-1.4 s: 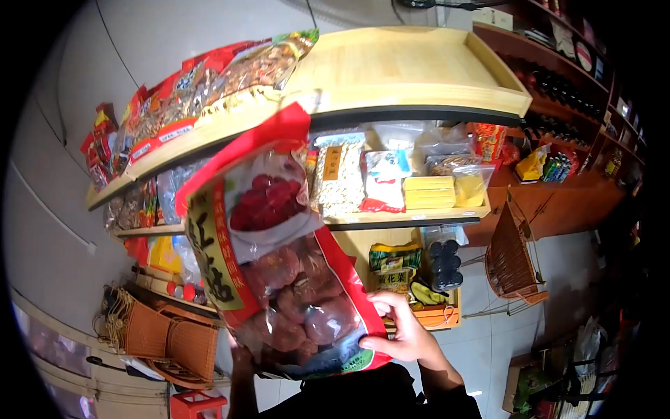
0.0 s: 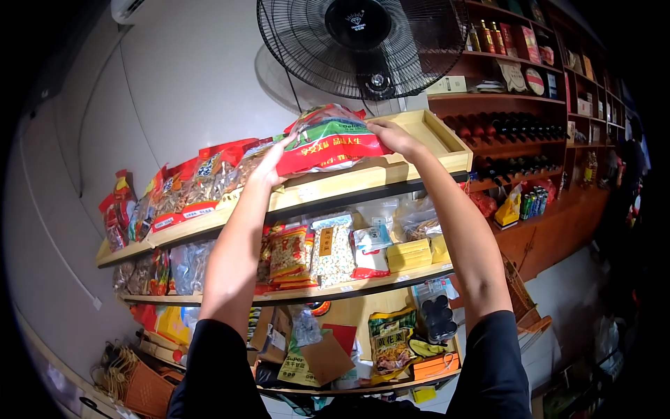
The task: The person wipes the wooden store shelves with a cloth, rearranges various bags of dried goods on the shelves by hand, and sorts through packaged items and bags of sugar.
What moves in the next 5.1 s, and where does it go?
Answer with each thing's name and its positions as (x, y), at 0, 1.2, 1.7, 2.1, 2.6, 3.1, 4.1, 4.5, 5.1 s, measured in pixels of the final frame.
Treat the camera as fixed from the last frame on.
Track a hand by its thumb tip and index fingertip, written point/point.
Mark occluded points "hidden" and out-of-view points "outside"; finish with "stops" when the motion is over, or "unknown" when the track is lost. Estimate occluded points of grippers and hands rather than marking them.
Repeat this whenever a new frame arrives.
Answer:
yellow and green bag of dried daylily: (393, 344) (393, 344) (393, 344) (393, 344) (393, 344) (393, 344) (392, 342) (385, 344) (371, 359)

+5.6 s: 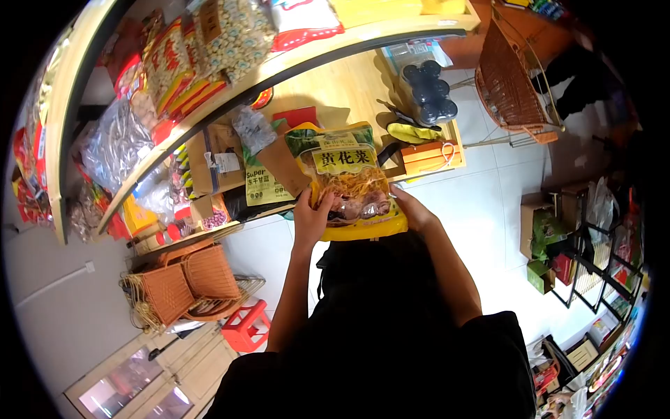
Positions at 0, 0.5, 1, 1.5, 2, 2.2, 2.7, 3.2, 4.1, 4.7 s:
yellow and green bag of dried daylily: (349, 178) (395, 169) (423, 163) (437, 139) hidden hidden hidden hidden hidden hidden
left hand: (330, 193)/(325, 190) (372, 201)/(359, 192) (389, 197)/(386, 165) (396, 186)/(386, 147) unknown
right hand: (392, 183)/(374, 188) (412, 198)/(415, 173) (443, 209)/(459, 165) (469, 213)/(488, 154) unknown

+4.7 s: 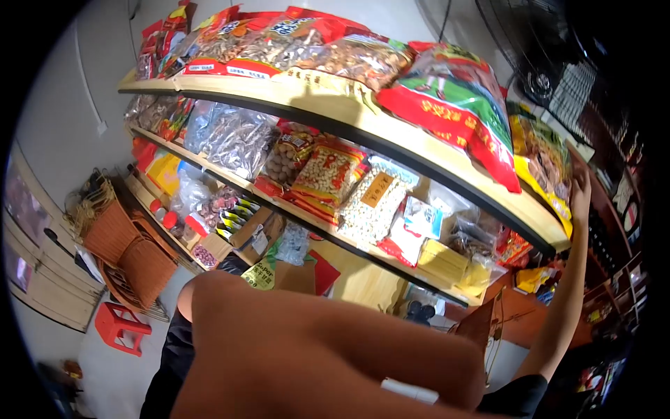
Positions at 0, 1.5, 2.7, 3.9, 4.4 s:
yellow and green bag of dried daylily: (542, 168) hidden (543, 158) (546, 183) (563, 203)
left hand: outside (257, 288)/(267, 286) (238, 277)/(242, 277) (414, 317)/(434, 292) (569, 230)/(570, 184)
right hand: (573, 177)/(574, 164) (565, 210)/(571, 193) (536, 177)/(540, 167) (564, 234)/(580, 226) (570, 246)/(580, 237)

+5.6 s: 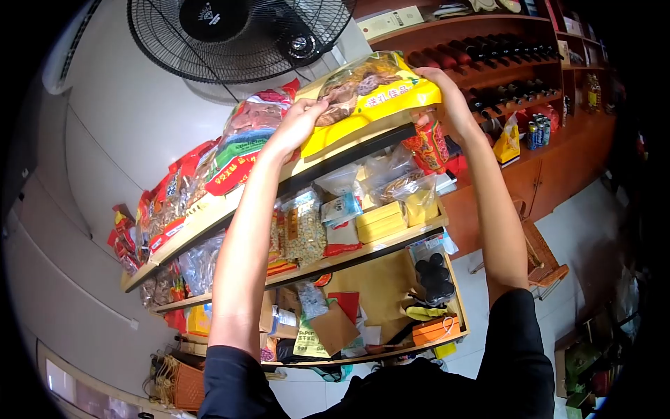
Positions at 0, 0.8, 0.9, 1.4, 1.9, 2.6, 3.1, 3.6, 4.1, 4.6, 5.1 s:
yellow and green bag of dried daylily: (364, 94) (357, 97) (326, 157) stops
yellow vacuum-packed grain brick: (382, 226) (382, 226) (382, 226) (378, 228) (377, 227) (375, 224) (388, 220) (362, 277) (326, 323) (299, 329) (294, 332)
left hand: (323, 100)/(320, 105) (317, 114)/(303, 99) (321, 163)/(318, 148) (363, 254)/(354, 234) (366, 262)/(360, 242) (369, 239)/(359, 216) (380, 230)/(371, 215) (349, 272)/(347, 262) (305, 321)/(314, 320) (275, 329)/(284, 323) (271, 331)/(286, 329)
right hand: (430, 71)/(414, 72) (423, 73)/(417, 74) (448, 112)/(439, 117) (392, 234)/(400, 212) (384, 237)/(397, 214) (375, 245)/(365, 231) (406, 235)/(409, 212) (360, 281)/(364, 266) (321, 313)/(328, 312) (293, 320)/(301, 315) (285, 319)/(290, 318)

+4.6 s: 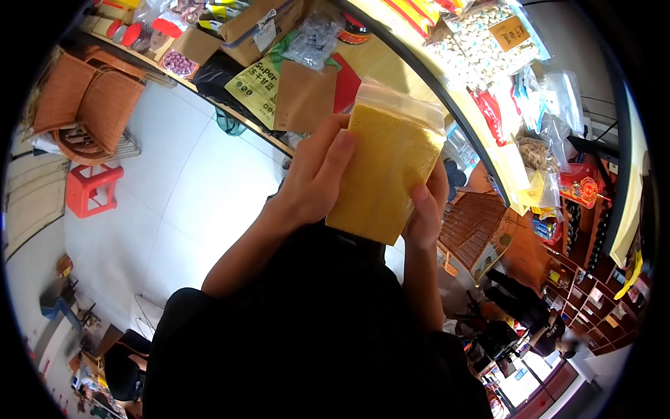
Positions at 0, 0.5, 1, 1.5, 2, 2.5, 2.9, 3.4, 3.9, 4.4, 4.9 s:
yellow vacuum-packed grain brick: (383, 173) (369, 169) (356, 181) (342, 164) (338, 169) (336, 175) (363, 176) (357, 183) (351, 199) (424, 181) (377, 172)
left hand: (343, 129)/(360, 123) (318, 116)/(341, 128) (355, 122)/(381, 121) (306, 118)/(353, 115) (305, 128)/(327, 134) (331, 145)/(316, 121) (331, 191)/(331, 115) (342, 163)/(332, 123) (350, 184)/(334, 123) (351, 220)/(366, 157) (271, 141)/(296, 110)
right hand: (422, 184)/(412, 157) (418, 169)/(407, 155) (377, 169)/(392, 158) (366, 169)/(373, 142) (356, 167)/(370, 132) (353, 177)/(375, 136) (379, 171)/(387, 136) (368, 183)/(378, 146) (367, 199)/(388, 156) (456, 191)/(452, 153) (457, 213)/(436, 161)

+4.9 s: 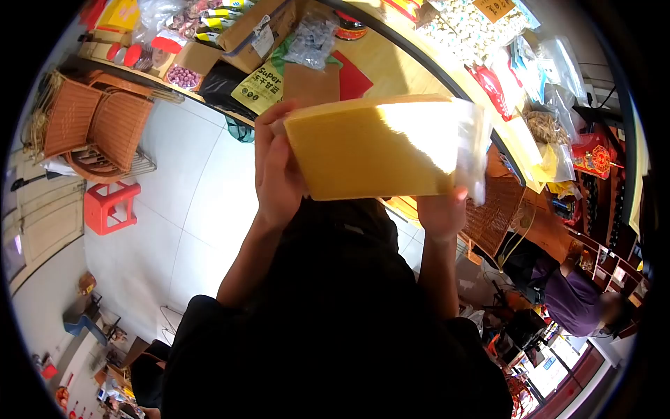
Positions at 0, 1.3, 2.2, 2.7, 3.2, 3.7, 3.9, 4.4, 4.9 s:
yellow vacuum-packed grain brick: (377, 149) (439, 194) (443, 228) (394, 193) (356, 183) (350, 177) (361, 170) (360, 166) (400, 182)
left hand: (272, 131)/(294, 101) (431, 200)/(442, 152) (442, 232)/(469, 199) (394, 178)/(390, 157) (345, 166)/(339, 154) (340, 168)/(338, 149) (349, 169)/(347, 146) (354, 167)/(361, 155) (404, 176)/(405, 173)
right hand: (467, 187)/(440, 137) (481, 203)/(462, 177) (485, 232)/(459, 212) (427, 201)/(417, 193) (375, 192)/(387, 184) (361, 180)/(363, 178) (364, 171)/(380, 170) (358, 182)/(374, 173) (408, 185)/(406, 180)

